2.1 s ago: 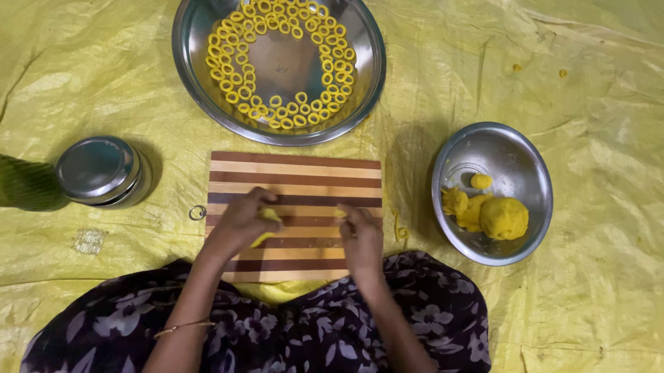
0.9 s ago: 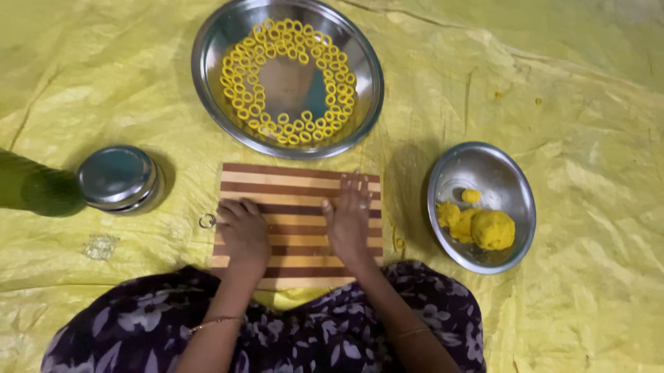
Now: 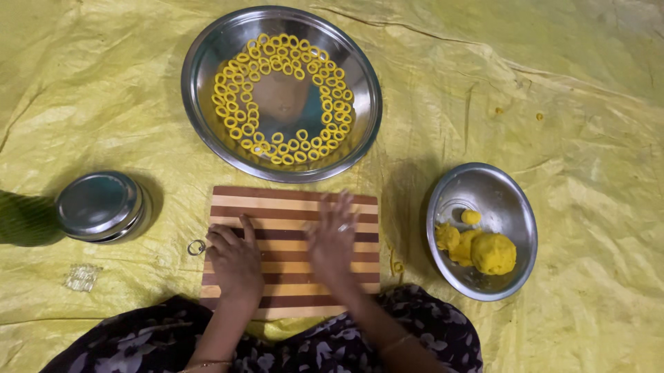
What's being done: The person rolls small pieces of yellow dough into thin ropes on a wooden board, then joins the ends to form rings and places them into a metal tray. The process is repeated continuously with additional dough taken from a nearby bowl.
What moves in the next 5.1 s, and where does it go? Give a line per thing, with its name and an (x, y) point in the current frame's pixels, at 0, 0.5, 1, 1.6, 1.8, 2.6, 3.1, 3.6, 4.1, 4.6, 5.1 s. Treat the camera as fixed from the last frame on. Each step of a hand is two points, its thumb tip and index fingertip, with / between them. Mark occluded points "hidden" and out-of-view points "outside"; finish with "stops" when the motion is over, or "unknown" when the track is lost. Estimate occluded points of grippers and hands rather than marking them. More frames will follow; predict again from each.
small yellow dough piece: hidden hidden hidden (313, 260) (314, 260) (318, 262) (320, 263) (316, 260) (322, 257) (328, 254) (328, 253)
left hand: (239, 250)/(238, 215) (240, 251)/(240, 216) (245, 266)/(239, 219) (243, 249)/(242, 216) (243, 253)/(241, 216) (243, 249)/(242, 215) (245, 256)/(242, 217) (245, 252)/(244, 216) (246, 254)/(240, 217) (245, 248)/(244, 215) (250, 254)/(241, 217)
right hand: (307, 220)/(329, 191) (309, 222)/(330, 196) (272, 256)/(286, 223) (313, 217)/(331, 190) (299, 241)/(317, 210) (298, 226)/(319, 198) (321, 208)/(341, 181) (315, 211)/(333, 184) (278, 269)/(293, 235) (335, 196)/(357, 172) (271, 273)/(285, 238)

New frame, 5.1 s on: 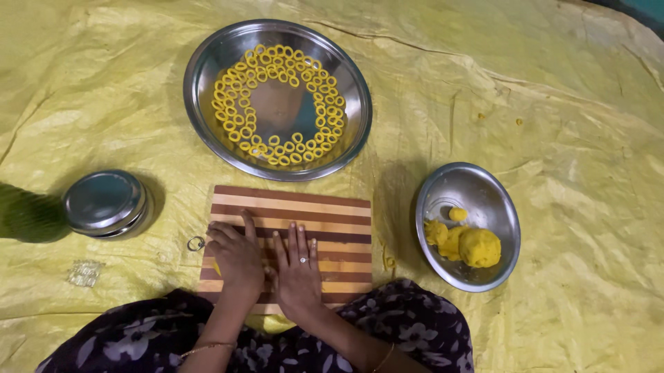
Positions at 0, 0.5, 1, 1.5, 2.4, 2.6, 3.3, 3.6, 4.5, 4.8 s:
small yellow dough piece: (323, 244) (323, 243) (322, 243) (321, 243) (314, 261) (315, 262) (313, 262) (319, 257) (308, 256) (312, 259)
left hand: (248, 246)/(240, 210) (243, 239)/(243, 207) (243, 244)/(239, 210) (241, 236)/(241, 207) (241, 241)/(235, 211) (259, 254)/(243, 219) (308, 277)/(309, 253) (300, 261)/(305, 257) (300, 258)/(302, 254) (306, 264)/(306, 256)
right hand: (269, 261)/(283, 229) (333, 191)/(354, 170) (274, 270)/(287, 237) (332, 186)/(353, 164) (341, 219)/(348, 202) (336, 259)/(335, 250) (325, 261)/(320, 255) (331, 262)/(327, 252) (318, 269)/(318, 262) (313, 265)/(316, 258)

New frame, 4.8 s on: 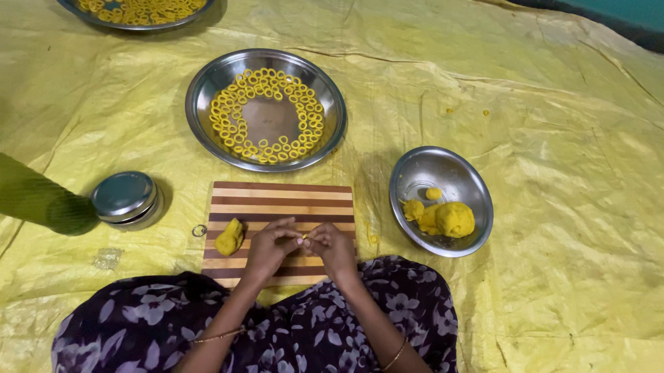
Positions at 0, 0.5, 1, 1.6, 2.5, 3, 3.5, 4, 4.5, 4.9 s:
small yellow dough piece: (304, 236) (303, 239) (301, 232) (304, 230) (290, 227) (294, 224) (292, 225) (291, 230) (289, 228) (290, 225)
left hand: (301, 243)/(301, 237) (303, 247)/(304, 235) (295, 232)/(297, 233) (293, 235)/(301, 231) (287, 231)/(290, 229) (288, 230)/(293, 225) (284, 224)/(295, 218) (288, 224)/(294, 230) (281, 224)/(293, 219) (288, 229)/(293, 228)
right hand: (305, 241)/(308, 236) (314, 241)/(314, 234) (306, 239)/(307, 230) (304, 239)/(303, 235) (295, 256)/(299, 251) stops

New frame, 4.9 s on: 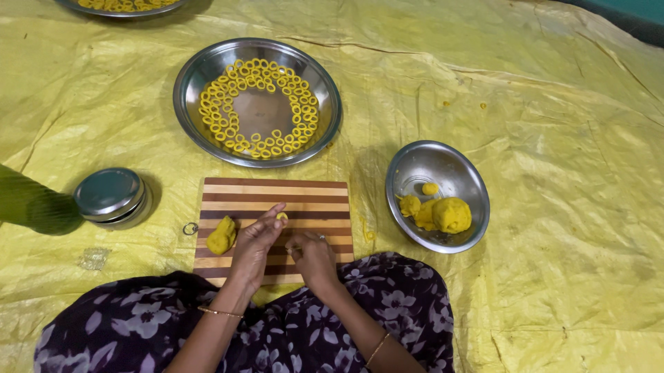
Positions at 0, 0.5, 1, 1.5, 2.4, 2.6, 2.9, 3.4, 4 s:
small yellow dough piece: (282, 218) (281, 218) (280, 221) (281, 217) (301, 237) (303, 240) (299, 240) (272, 131) (265, 142)
left hand: (280, 222)/(285, 220) (276, 219)/(281, 220) (274, 217)/(283, 221) (278, 218)/(286, 219) (286, 222)/(292, 237) (255, 202)/(267, 208) (181, 179)/(196, 177) (193, 171)/(207, 169) (186, 166)/(200, 164)
right hand: (292, 252)/(292, 248) (292, 252)/(292, 246) (292, 252)/(292, 245) (294, 252)/(292, 246) (293, 238)/(290, 230) (297, 242)/(296, 234) (298, 230)/(295, 225) (266, 114)/(265, 120) (255, 177)/(255, 178)

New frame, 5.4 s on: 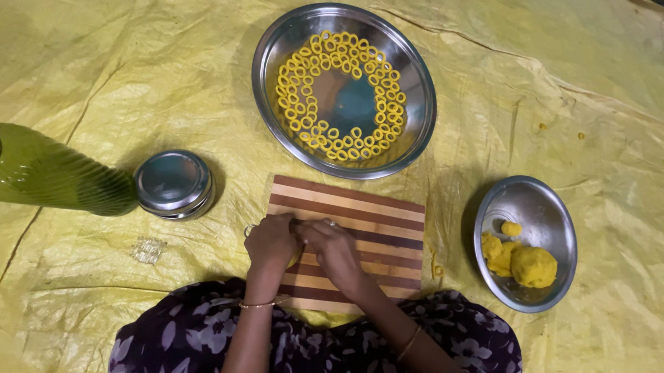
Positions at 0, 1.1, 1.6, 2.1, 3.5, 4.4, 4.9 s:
small yellow dough piece: hidden (356, 274) (359, 276) (362, 275) (370, 271) hidden hidden
left hand: (297, 233)/(292, 227) (312, 224)/(300, 210) (313, 220)/(302, 206) (315, 221)/(303, 207) (325, 239)/(319, 212) (322, 243)/(332, 212) (324, 242)/(334, 210)
right hand: (319, 240)/(301, 228) (362, 277)/(364, 271) (366, 272)/(366, 260) (359, 281)/(360, 268) (389, 251)/(388, 238) (327, 288)/(356, 258) (385, 213)/(415, 198)

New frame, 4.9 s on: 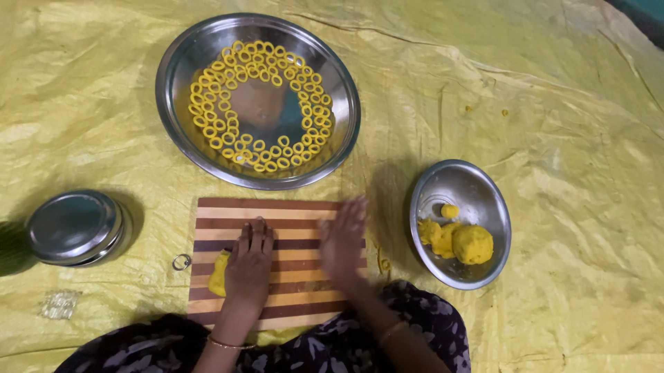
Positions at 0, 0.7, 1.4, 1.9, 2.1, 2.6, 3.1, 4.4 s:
small yellow dough piece: hidden hidden (329, 241) (316, 244) (310, 245) (319, 244) (328, 242) (319, 253)
left hand: (261, 257)/(267, 223) (262, 259)/(266, 225) (263, 258)/(268, 225) (266, 262)/(270, 228) (266, 259)/(269, 227) (267, 261)/(269, 224) (264, 257)/(269, 224) (395, 354)/(383, 288)
right hand: (322, 217)/(350, 197) (317, 218)/(344, 197) (344, 192)/(366, 173) (291, 249)/(310, 218) (318, 208)/(339, 184) (278, 252)/(296, 219) (336, 190)/(360, 171) (442, 158)/(496, 137)

